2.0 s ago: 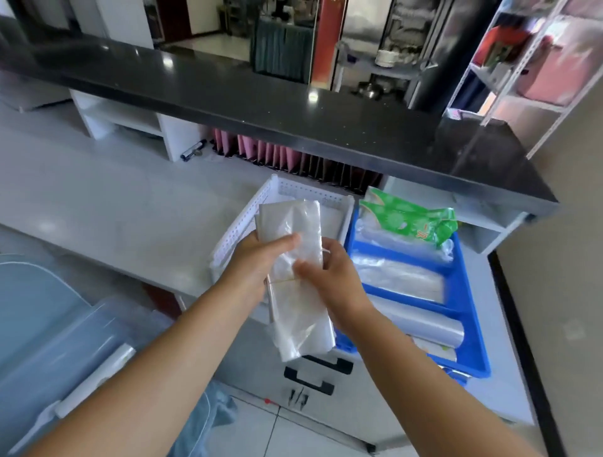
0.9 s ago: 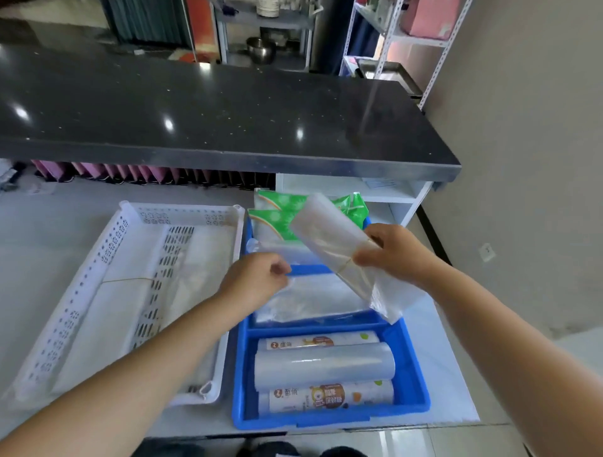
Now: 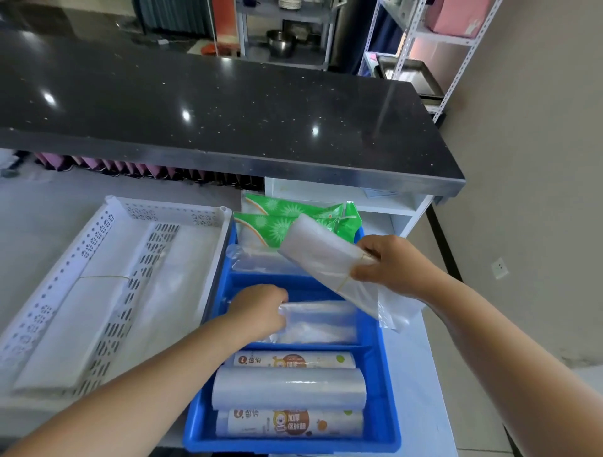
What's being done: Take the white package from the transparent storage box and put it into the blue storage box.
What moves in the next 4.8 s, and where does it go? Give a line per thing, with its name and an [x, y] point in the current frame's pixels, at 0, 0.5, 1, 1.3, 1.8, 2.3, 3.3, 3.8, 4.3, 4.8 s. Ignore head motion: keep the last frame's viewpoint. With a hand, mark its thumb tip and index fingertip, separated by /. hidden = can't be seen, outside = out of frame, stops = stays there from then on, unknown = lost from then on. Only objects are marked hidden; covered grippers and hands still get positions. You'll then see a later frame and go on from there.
white banded package of plastic bags: [349, 271] [306, 268] [291, 301] [290, 311] [287, 312] [286, 314] [295, 292] [295, 292] [295, 292] hidden
shiny clear plastic bag bundle: [306, 322] [184, 236] [174, 238] [186, 238] [195, 244] [229, 240] [291, 317] [292, 319] [299, 321] [279, 326]
left hand: [282, 315]/[278, 315] [165, 239]/[152, 243] [160, 251]/[151, 250] [173, 249]/[165, 246] [182, 252]/[175, 246] [212, 249]/[204, 245] [250, 296]/[257, 297] [248, 310]/[264, 285] [257, 311]/[266, 279] [222, 320]/[248, 290]
right hand: [353, 272]/[360, 266] [318, 269]/[319, 257] [295, 298]/[292, 283] [294, 302]/[295, 288] [302, 318]/[277, 293] [293, 298]/[279, 279] [319, 306]/[327, 300] [318, 320]/[319, 291] [317, 318]/[322, 284] [294, 314]/[293, 286]

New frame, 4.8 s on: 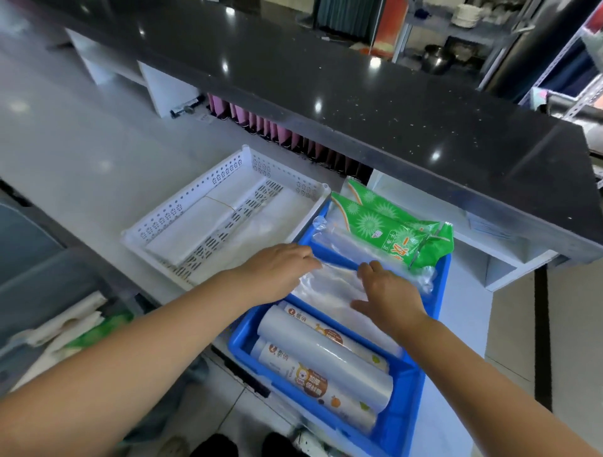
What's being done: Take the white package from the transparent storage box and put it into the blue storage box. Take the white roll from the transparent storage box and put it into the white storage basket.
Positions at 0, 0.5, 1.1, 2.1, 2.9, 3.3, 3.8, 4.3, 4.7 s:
shiny clear plastic bag bundle: [337, 297] [325, 288] stops
white banded roll of bags: [52, 351] [52, 351] [52, 351] [48, 365] outside outside [111, 222] [189, 174] [181, 170]
folded stack of white bags: [259, 236] [259, 236] [259, 236] [259, 236] [259, 236] [259, 236] [259, 236] [259, 236] [249, 247]
left hand: [291, 272]/[321, 259] [18, 278]/[42, 257] outside [32, 383]/[23, 381] outside outside [47, 264]/[70, 241] [166, 195]/[169, 180] [160, 190]/[170, 175]
right hand: [350, 299]/[361, 275] [121, 287]/[105, 281] [11, 335]/[19, 332] [75, 338]/[79, 335] [9, 342]/[18, 337] outside [116, 197]/[133, 200] [247, 222]/[225, 216] [242, 235]/[226, 227]

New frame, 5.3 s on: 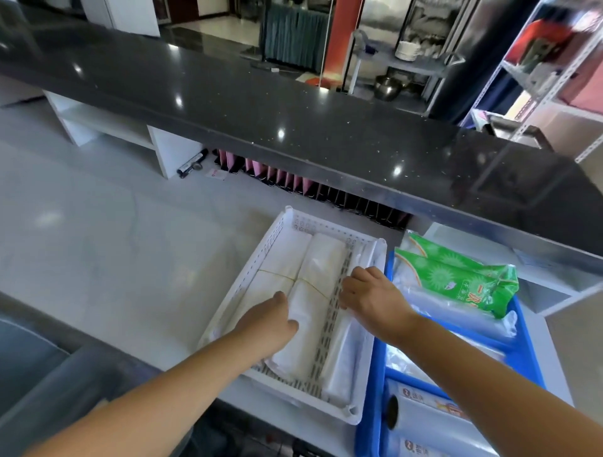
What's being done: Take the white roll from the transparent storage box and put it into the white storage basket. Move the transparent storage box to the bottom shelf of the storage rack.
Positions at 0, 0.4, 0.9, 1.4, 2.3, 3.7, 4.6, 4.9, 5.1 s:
folded stack of white bags: [351, 325] [334, 322] [338, 316] [338, 316] [338, 316] [338, 316] [338, 316] hidden hidden
transparent storage box: [85, 410] [85, 410] [85, 410] [85, 410] [85, 410] outside hidden hidden hidden
left hand: [291, 318]/[283, 316] [286, 329]/[275, 308] [251, 313]/[262, 302] outside outside outside outside outside outside
right hand: [357, 304]/[351, 307] [343, 318]/[323, 296] [335, 298]/[314, 292] [115, 381]/[105, 390] outside outside unknown

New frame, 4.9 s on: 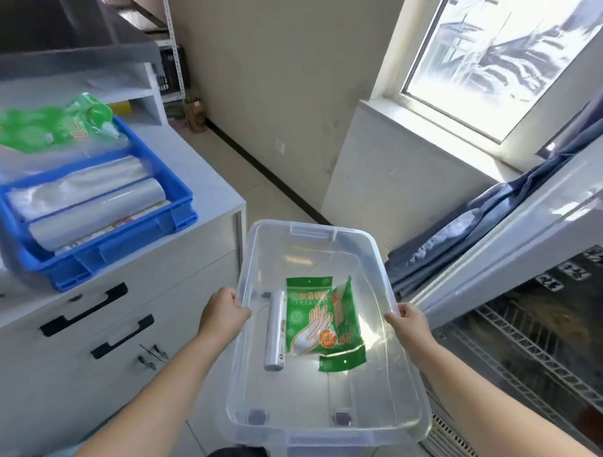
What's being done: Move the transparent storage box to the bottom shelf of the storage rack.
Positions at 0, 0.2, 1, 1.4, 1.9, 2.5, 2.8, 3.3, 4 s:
transparent storage box: [322, 332] [328, 285] [311, 174] [270, 143] [236, 107] [182, 82] [146, 71] [89, 54] outside
left hand: [241, 312]/[234, 308] [257, 258]/[252, 252] [268, 153]/[265, 149] [229, 126]/[227, 122] [197, 89]/[193, 86] [150, 62]/[144, 63] [110, 55]/[104, 53] [46, 33]/[40, 33] outside
right hand: [385, 315]/[389, 312] [388, 270]/[392, 269] [348, 149]/[350, 145] [301, 114]/[301, 109] [259, 77]/[260, 75] [197, 47]/[197, 47] [158, 37]/[157, 36] [101, 19]/[100, 19] outside

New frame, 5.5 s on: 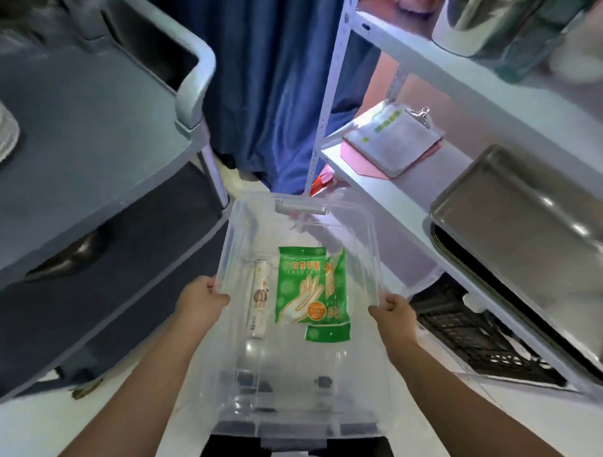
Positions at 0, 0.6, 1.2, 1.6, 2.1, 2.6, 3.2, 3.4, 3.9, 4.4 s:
transparent storage box: [300, 316] [317, 271] [335, 243] [341, 229] [344, 225] [349, 221] [342, 215] [335, 212] [337, 209] [342, 220]
transparent box lid: [396, 254] [396, 254] [396, 254] [396, 254] [412, 265] [407, 265] [371, 248] [358, 241] [347, 223] [347, 226]
left hand: [226, 296]/[221, 286] [271, 242]/[269, 240] [303, 208]/[307, 209] [310, 201]/[311, 200] [295, 209]/[296, 213] [302, 209]/[305, 211] [299, 207]/[304, 203] [297, 202]/[303, 201] [301, 201]/[301, 204] [301, 211]/[297, 210]
right hand: [372, 310]/[378, 299] [368, 294]/[376, 285] [374, 269]/[382, 265] [384, 248]/[387, 249] [397, 264]/[402, 261] [414, 259]/[413, 264] [323, 228]/[337, 228] [306, 219]/[319, 216] [307, 219]/[316, 212] [359, 267]/[357, 272]

